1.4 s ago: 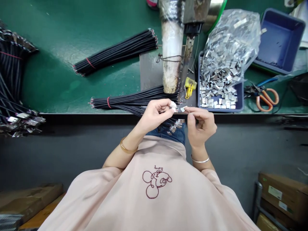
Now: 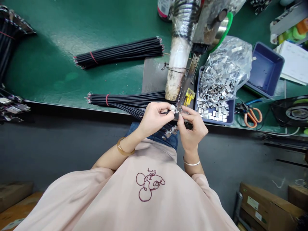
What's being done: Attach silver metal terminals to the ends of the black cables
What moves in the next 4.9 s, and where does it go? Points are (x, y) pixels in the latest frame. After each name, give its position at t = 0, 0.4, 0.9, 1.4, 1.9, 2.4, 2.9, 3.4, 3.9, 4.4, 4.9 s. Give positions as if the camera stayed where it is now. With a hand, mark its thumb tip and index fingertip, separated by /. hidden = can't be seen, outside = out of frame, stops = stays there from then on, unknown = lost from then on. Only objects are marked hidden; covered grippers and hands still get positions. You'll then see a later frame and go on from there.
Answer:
silver metal terminal: (177, 111) (178, 114) (177, 123) (179, 115) (178, 111) (177, 113) (176, 129) (176, 129) (176, 129) (176, 129) hidden
silver metal terminal: hidden hidden hidden hidden hidden hidden hidden (212, 108) (199, 113) (190, 116) (176, 117)
black cable: (133, 105) (133, 106) (131, 110) (132, 107) (132, 105) (133, 106) (130, 111) hidden hidden hidden hidden
thin metal strip tool: hidden hidden hidden (182, 122) (194, 121) (205, 120) (216, 119) hidden hidden hidden hidden
left hand: (174, 112)/(174, 117) (174, 115)/(175, 119) (173, 124)/(172, 126) (173, 117)/(172, 121) (174, 113)/(173, 116) (173, 115)/(172, 119) (167, 122)/(171, 123) (168, 111)/(168, 113) (172, 112)/(174, 114) (170, 112)/(169, 115) (173, 118)/(172, 123)
right hand: (180, 117)/(179, 118) (181, 119)/(181, 120) (180, 118)/(183, 120) (188, 122)/(189, 121) (180, 116)/(178, 117) (180, 120)/(180, 122) (224, 113)/(225, 115) (215, 108)/(216, 111) (201, 116)/(202, 118) (194, 118)/(194, 120) (180, 120)/(177, 120)

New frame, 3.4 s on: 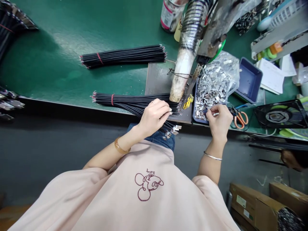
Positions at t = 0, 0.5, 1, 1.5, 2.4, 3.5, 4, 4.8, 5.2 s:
silver metal terminal: (208, 110) (199, 114) (191, 117) (179, 118) (178, 118) (180, 116) (180, 115) (179, 111) (180, 114)
left hand: (171, 111)/(171, 114) (175, 113)/(176, 115) (172, 113)/(170, 116) (176, 118)/(175, 123) (176, 121)/(176, 122) (179, 117)/(176, 122) (177, 117)/(177, 119) (176, 115)/(176, 116) (176, 116)/(175, 119)
right hand: (210, 111)/(212, 113) (201, 117)/(202, 118) (195, 119)/(195, 121) (182, 120)/(179, 121) (180, 122)/(179, 123) (181, 123)/(182, 124) (182, 119)/(181, 119) (181, 116)/(181, 117) (181, 121)/(180, 122)

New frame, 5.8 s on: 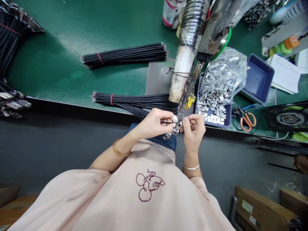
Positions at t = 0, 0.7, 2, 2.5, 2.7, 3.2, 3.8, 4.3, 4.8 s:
silver metal terminal: (180, 124) (179, 117) (180, 114) (180, 115) (180, 123) (178, 127) (178, 127) hidden hidden
silver metal terminal: hidden hidden hidden hidden hidden hidden (210, 111) (186, 117) (181, 118)
left hand: (172, 126)/(173, 127) (175, 118)/(172, 125) (174, 115)/(174, 118) (175, 116)/(174, 119) (175, 122)/(175, 125) (171, 115)/(171, 118) (172, 114)/(173, 116) (175, 118)/(176, 120) (175, 120)/(174, 122)
right hand: (184, 118)/(186, 121) (182, 120)/(183, 122) (182, 120)/(182, 123) (183, 122)/(183, 124) (202, 126)/(204, 124) (212, 111)/(212, 113) (213, 113)/(214, 116) (187, 121)/(187, 121) (187, 121)/(187, 122)

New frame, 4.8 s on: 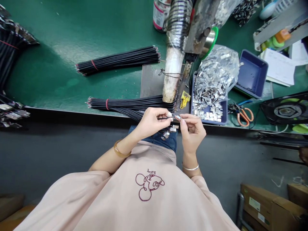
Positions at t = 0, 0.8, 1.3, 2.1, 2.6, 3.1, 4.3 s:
silver metal terminal: (177, 117) (178, 114) (176, 114) (176, 112) (176, 111) (176, 111) (176, 116)
left hand: (171, 120)/(170, 122) (173, 119)/(171, 122) (172, 117)/(171, 121) (174, 114)/(170, 118) (174, 112)/(172, 115) (173, 115)/(171, 117) (171, 118)/(173, 120)
right hand: (182, 120)/(183, 121) (182, 121)/(182, 121) (177, 122)/(177, 122) (177, 118)/(176, 119) (177, 117)/(176, 118) (177, 117)/(176, 117) (181, 115)/(183, 118)

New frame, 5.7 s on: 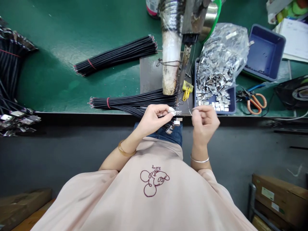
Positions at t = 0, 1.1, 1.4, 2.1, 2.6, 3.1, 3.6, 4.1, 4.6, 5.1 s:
silver metal terminal: (178, 113) (178, 106) (179, 119) (178, 121) hidden hidden hidden hidden hidden hidden
silver metal terminal: hidden hidden hidden (207, 100) (194, 111) (176, 109) (175, 109) (177, 110) (177, 108) (177, 107)
thin metal strip tool: (191, 112) (180, 112) (205, 114) hidden hidden hidden hidden (184, 105) (181, 110) (177, 116)
left hand: (175, 115)/(173, 119) (175, 110)/(172, 111) (173, 120)/(173, 123) (171, 108)/(171, 111) (172, 111)/(171, 115) (173, 112)/(173, 114) (172, 112)/(171, 116) (173, 113)/(172, 116) (174, 111)/(173, 115) (173, 110)/(171, 116)
right hand: (193, 111)/(193, 111) (180, 115)/(182, 118) (210, 116)/(213, 117) (208, 99)/(210, 101) (197, 107)/(202, 112) (177, 112)/(176, 111) (177, 113)/(175, 114) (181, 117)/(179, 115) (182, 115)/(182, 116) (178, 120)/(177, 120)

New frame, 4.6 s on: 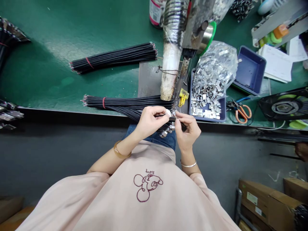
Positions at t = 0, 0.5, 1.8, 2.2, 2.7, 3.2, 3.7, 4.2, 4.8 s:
left hand: (170, 116)/(169, 120) (169, 115)/(167, 120) (170, 113)/(169, 114) (170, 111)/(169, 113) (170, 113)/(170, 115) (171, 113)/(170, 117) stops
right hand: (177, 120)/(177, 121) (173, 125)/(173, 125) (176, 117)/(175, 119) (175, 115)/(173, 116) (176, 116)/(175, 116) stops

